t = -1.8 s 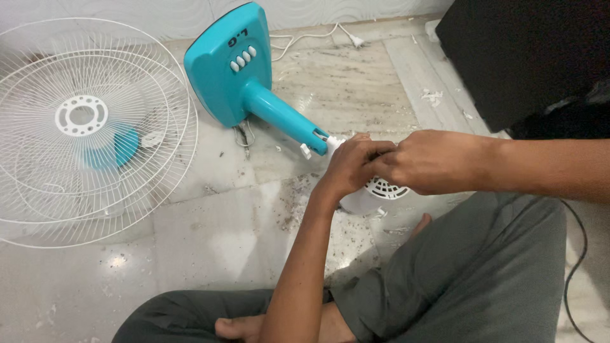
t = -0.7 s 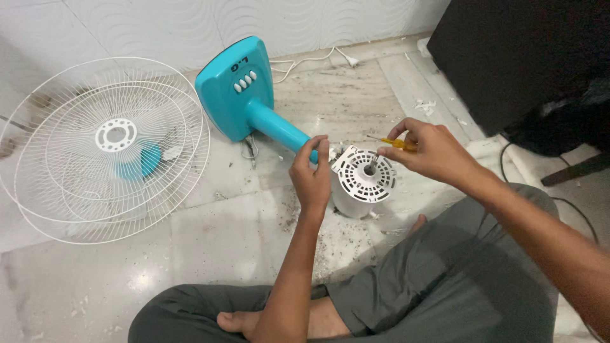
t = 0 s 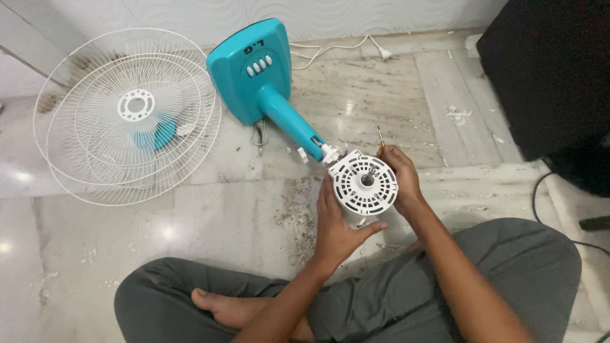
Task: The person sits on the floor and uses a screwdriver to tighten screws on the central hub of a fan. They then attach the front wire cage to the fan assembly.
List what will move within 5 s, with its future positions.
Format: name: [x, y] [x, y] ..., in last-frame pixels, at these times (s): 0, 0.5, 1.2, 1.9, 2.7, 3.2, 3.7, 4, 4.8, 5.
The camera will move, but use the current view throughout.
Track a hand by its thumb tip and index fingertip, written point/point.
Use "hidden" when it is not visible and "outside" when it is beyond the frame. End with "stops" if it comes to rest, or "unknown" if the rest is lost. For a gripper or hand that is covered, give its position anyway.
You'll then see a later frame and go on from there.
teal table fan body with white motor housing: [289, 121] [303, 112] [307, 90] [309, 79] [309, 76] [309, 81] [309, 83] [308, 85] [309, 115] [313, 116]
small yellow-handled screwdriver: [383, 145] [399, 157] [386, 156] [354, 130] [360, 121] [363, 124] [363, 126] [363, 129] [376, 144] [382, 148]
left hand: [386, 227]/[327, 172] [375, 225]/[332, 162] [355, 213]/[326, 152] [354, 211]/[320, 141] [353, 200]/[320, 142] [352, 203]/[312, 141] [350, 204]/[318, 140] [351, 199]/[317, 139] [337, 232]/[307, 156] [280, 182]/[260, 157]
right hand: [386, 144]/[379, 152] [403, 162]/[393, 166] [387, 161]/[380, 166] [356, 133]/[351, 138] [362, 122]/[354, 129] [366, 124]/[355, 131] [367, 125]/[356, 132] [366, 129]/[358, 136] [375, 145]/[369, 148] [378, 152]/[376, 153]

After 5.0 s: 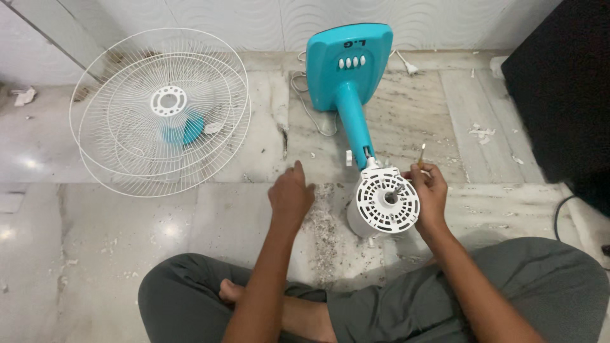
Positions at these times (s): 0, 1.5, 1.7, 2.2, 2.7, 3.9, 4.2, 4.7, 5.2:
teal table fan body with white motor housing: [356, 126] [358, 116] [357, 113] [358, 109] [359, 107] [358, 106] [357, 107] [357, 112] [355, 115]
small yellow-handled screwdriver: [419, 163] [398, 167] [397, 165] [395, 161] [394, 158] [392, 159] [391, 159] [393, 164] [408, 165]
left hand: [314, 187]/[297, 161] [381, 171]/[381, 161] [383, 176]/[383, 165] [382, 177]/[384, 171] [378, 180]/[384, 172] [377, 178]/[382, 167] [378, 178]/[380, 169] [376, 181]/[379, 167] [375, 186]/[378, 178]
right hand: [414, 166]/[411, 167] [397, 171]/[393, 172] [396, 168]/[392, 170] [392, 165]/[389, 168] [392, 162]/[388, 166] [391, 164]/[387, 167] [390, 164]/[385, 166] [394, 169]/[390, 170] [404, 170]/[403, 171]

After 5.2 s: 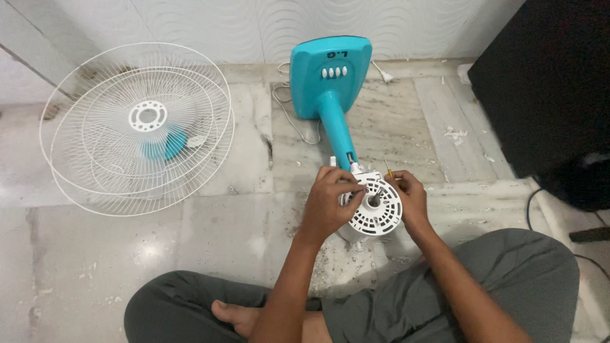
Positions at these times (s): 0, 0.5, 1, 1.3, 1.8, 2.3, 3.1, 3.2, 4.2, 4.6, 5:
teal table fan body with white motor housing: [337, 128] [331, 134] [327, 133] stops
small yellow-handled screwdriver: [390, 173] [410, 170] [395, 177] [386, 184] [384, 184] [382, 181] stops
right hand: [387, 178]/[386, 179] [405, 175]/[407, 170] [401, 184]/[391, 170] [396, 189]/[385, 178] [394, 187]/[382, 178] [395, 183]/[381, 173] [396, 182]/[382, 174] [397, 181]/[381, 174] [406, 185]/[382, 176] [401, 183]/[383, 175] [400, 181]/[382, 175]

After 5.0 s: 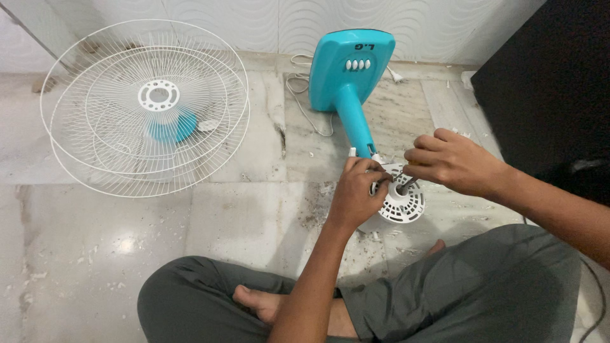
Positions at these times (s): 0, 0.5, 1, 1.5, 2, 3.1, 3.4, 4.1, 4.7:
left hand: [386, 184]/[389, 178] [385, 185]/[388, 178] [386, 185]/[388, 178] [386, 185]/[389, 178] [386, 185]/[388, 178] [377, 174]/[381, 164] stops
right hand: [424, 172]/[406, 165] [423, 174]/[407, 168] [424, 174]/[407, 167] [426, 174]/[405, 166] [426, 176]/[418, 165] [424, 166]/[414, 160] [419, 169]/[425, 156] [423, 173]/[425, 161] [418, 170]/[422, 161]

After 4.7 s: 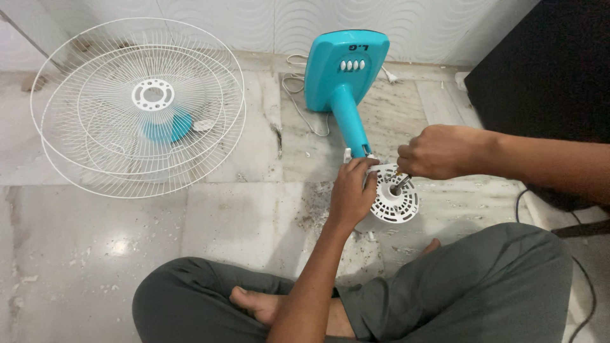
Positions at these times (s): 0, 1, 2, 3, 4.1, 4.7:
right hand: [412, 170]/[416, 160] [416, 178]/[404, 157] [420, 165]/[393, 156] [414, 171]/[400, 164] [415, 163]/[400, 159] [406, 174]/[423, 167]

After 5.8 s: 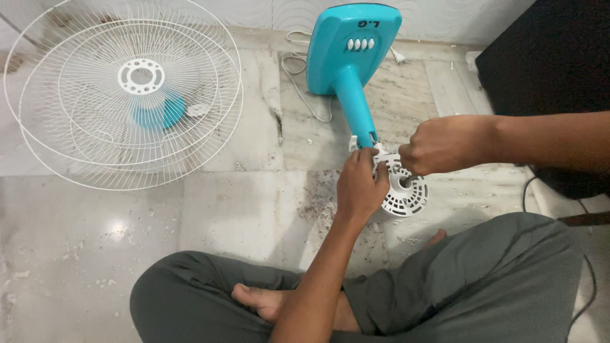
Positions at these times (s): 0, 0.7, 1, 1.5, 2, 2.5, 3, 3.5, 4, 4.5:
teal table fan body with white motor housing: [356, 107] [360, 108] [360, 108] [357, 106] [361, 108] [377, 103] [369, 107] [399, 107] [454, 142] [447, 145]
small yellow-handled screwdriver: [405, 166] [409, 166] [408, 167] [406, 165] [408, 164] [423, 131] hidden hidden hidden [395, 165]
left hand: [383, 164]/[377, 153] [385, 165]/[378, 154] [384, 166]/[378, 153] [380, 163]/[376, 153] [382, 163]/[378, 152] [434, 203]/[384, 156] [423, 212]/[387, 168] [414, 212]/[388, 163] [396, 190]/[342, 150] [373, 174]/[326, 129]
right hand: [423, 157]/[422, 147] [422, 168]/[426, 159] [426, 160]/[429, 148] [425, 164]/[431, 155] [424, 165]/[431, 164] [414, 138]/[415, 133] [386, 132]/[368, 145] [384, 128]/[370, 142] [420, 141]/[405, 147] [411, 137]/[398, 148]

